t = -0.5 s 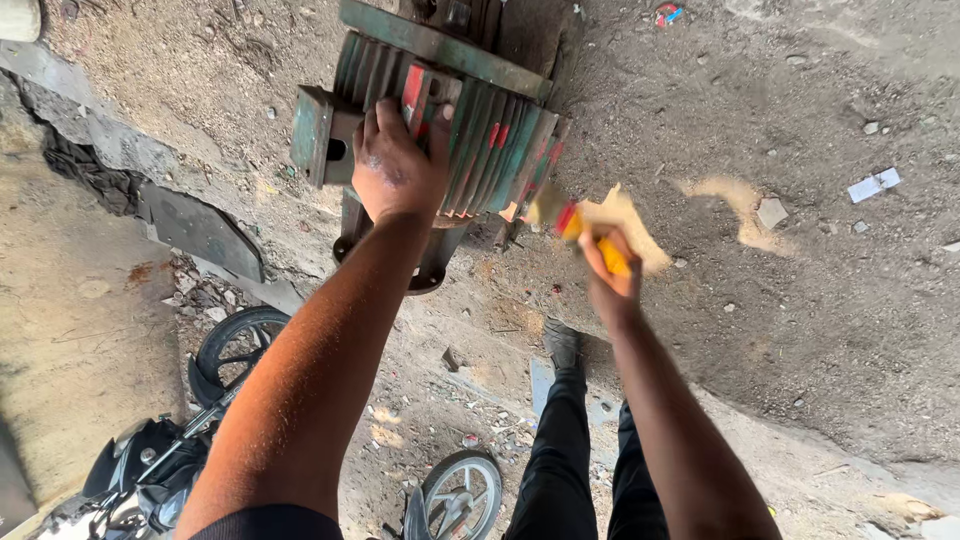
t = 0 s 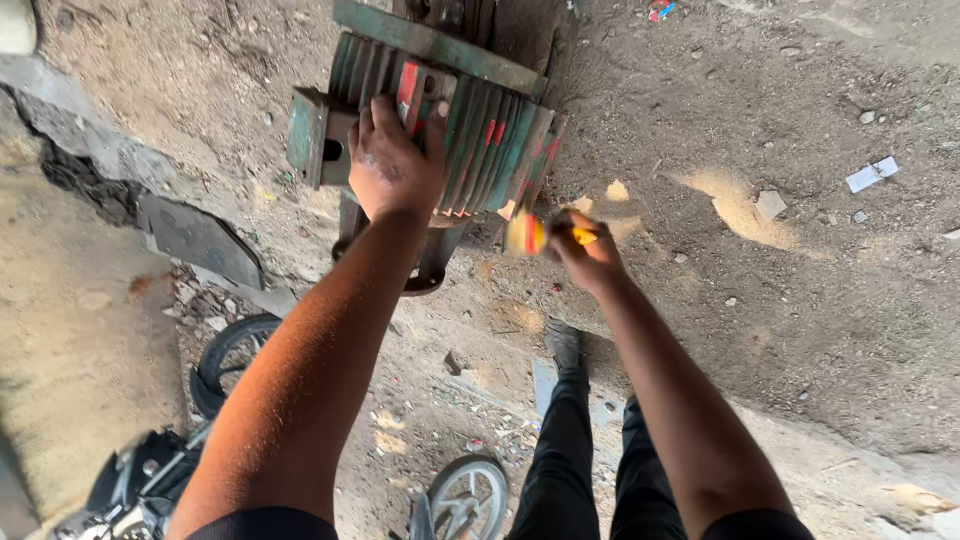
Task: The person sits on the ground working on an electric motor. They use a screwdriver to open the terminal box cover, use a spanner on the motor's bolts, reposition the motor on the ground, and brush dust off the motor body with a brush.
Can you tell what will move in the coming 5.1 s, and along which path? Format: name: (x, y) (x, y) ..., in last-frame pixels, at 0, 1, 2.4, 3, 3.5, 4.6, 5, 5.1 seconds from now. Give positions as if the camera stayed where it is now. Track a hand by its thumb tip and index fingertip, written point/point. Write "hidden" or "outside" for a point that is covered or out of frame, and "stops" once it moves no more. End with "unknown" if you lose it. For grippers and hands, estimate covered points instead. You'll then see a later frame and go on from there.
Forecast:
yellow-handled paintbrush: (549, 234) (434, 281) (435, 288) (463, 278) (443, 284) (485, 270) (460, 289) (502, 271)
left hand: (441, 111)/(395, 107) (447, 118)/(407, 103) (459, 117)/(418, 103) (450, 118)/(412, 107) (449, 116)/(406, 105) (452, 109)/(410, 95) stops
right hand: (540, 223)/(539, 222) (437, 295)/(443, 279) (426, 292)/(421, 273) (446, 273)/(446, 262) (449, 272)/(450, 262) (456, 244)/(451, 243) (463, 259)/(461, 253) (486, 254)/(486, 246)

